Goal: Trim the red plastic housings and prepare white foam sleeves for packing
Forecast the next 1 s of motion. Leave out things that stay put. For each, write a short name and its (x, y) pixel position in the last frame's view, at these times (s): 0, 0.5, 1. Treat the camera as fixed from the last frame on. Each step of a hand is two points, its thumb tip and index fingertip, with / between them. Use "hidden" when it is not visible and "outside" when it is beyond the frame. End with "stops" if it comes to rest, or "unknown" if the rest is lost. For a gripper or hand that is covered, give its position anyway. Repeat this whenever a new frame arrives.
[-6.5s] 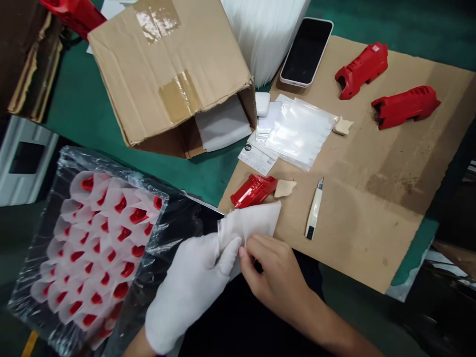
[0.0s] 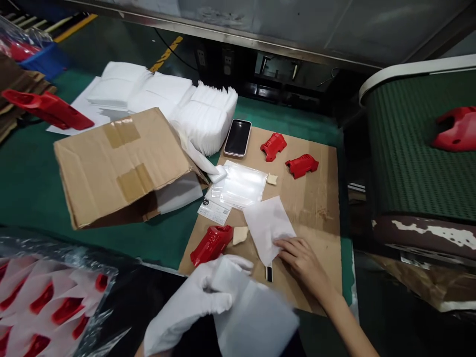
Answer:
white foam sleeve: (268, 226) (278, 227) (264, 220)
bundle of clear plastic bags: (253, 315) (274, 273) (286, 249)
right hand: (288, 251)/(279, 256) (276, 251)/(269, 240) (337, 291)/(308, 272)

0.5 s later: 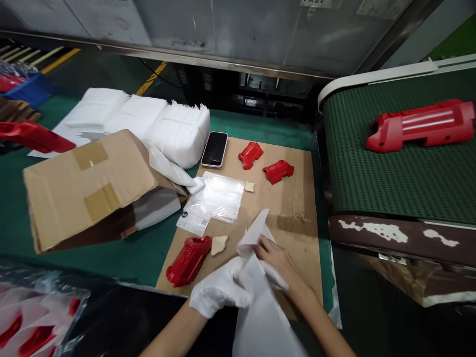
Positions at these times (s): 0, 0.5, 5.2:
white foam sleeve: (254, 233) (239, 227) (242, 225)
bundle of clear plastic bags: (242, 280) (260, 254) (288, 278)
right hand: (254, 258)/(247, 247) (298, 293)/(271, 276) (285, 269)/(287, 268)

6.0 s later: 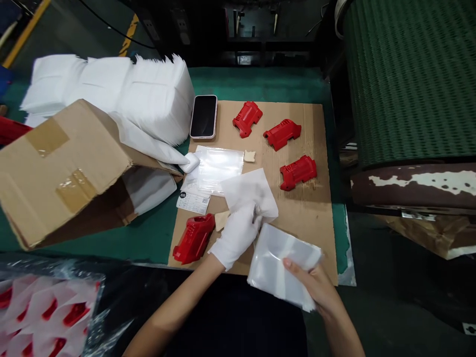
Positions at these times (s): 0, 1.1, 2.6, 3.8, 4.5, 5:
white foam sleeve: (250, 192) (248, 195) (256, 189) (259, 196) (250, 186) (259, 201)
bundle of clear plastic bags: (283, 266) (288, 245) (290, 231) (290, 232) (283, 246) (291, 256)
left hand: (257, 215)/(258, 217) (265, 223)/(262, 213) (244, 222)/(247, 224) (254, 235)/(257, 237) (255, 221)/(252, 227) (254, 229)/(249, 235)
right hand: (285, 256)/(282, 252) (279, 238)/(283, 235) (283, 229)/(291, 221) (281, 228)/(286, 225) (276, 245)/(267, 230) (276, 243)/(274, 240)

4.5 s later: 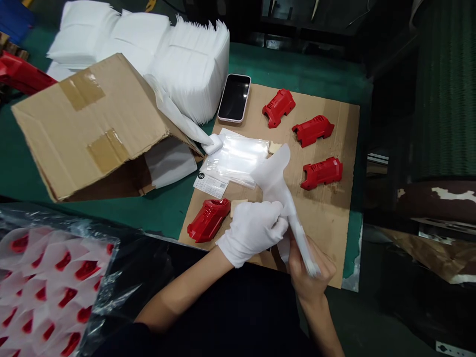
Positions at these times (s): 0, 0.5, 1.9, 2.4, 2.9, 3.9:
white foam sleeve: (275, 178) (288, 195) (265, 217) (280, 231) (286, 215) (297, 222)
bundle of clear plastic bags: (302, 243) (318, 255) (287, 260) (319, 276) (322, 250) (348, 262)
left hand: (276, 215)/(272, 220) (277, 222)/(272, 227) (268, 253)/(259, 265) (272, 245)/(245, 256) (280, 239)/(257, 258) (309, 244)/(289, 253)
right hand: (293, 241)/(288, 226) (300, 240)/(301, 236) (275, 236)/(282, 242) (288, 247)/(292, 265) (308, 239)/(310, 262) (365, 272)/(339, 250)

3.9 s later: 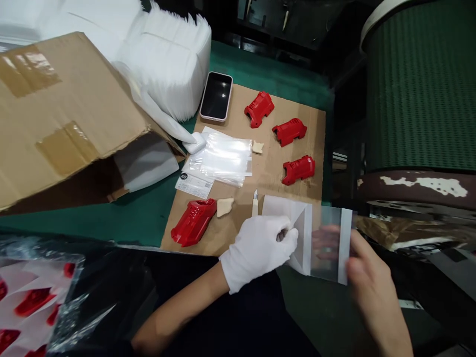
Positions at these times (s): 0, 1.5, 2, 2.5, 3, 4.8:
white foam sleeve: (283, 213) (270, 220) (266, 220) (264, 225) hidden (257, 222)
bundle of clear plastic bags: (326, 242) (307, 248) (289, 233) (279, 238) (283, 238) (268, 238)
left hand: (293, 232)/(278, 242) (296, 252)/(288, 261) (293, 254)/(270, 205) (285, 244)/(269, 211) unknown
right hand: (340, 248)/(318, 234) (295, 230)/(282, 220) (272, 236)/(277, 224) (262, 236)/(268, 253) (279, 232)/(291, 232) (266, 222)/(280, 234)

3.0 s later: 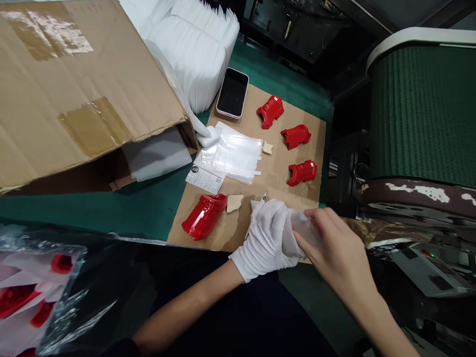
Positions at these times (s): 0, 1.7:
bundle of clear plastic bags: (300, 233) (290, 232)
right hand: (297, 227)/(306, 229) (288, 218)/(299, 230)

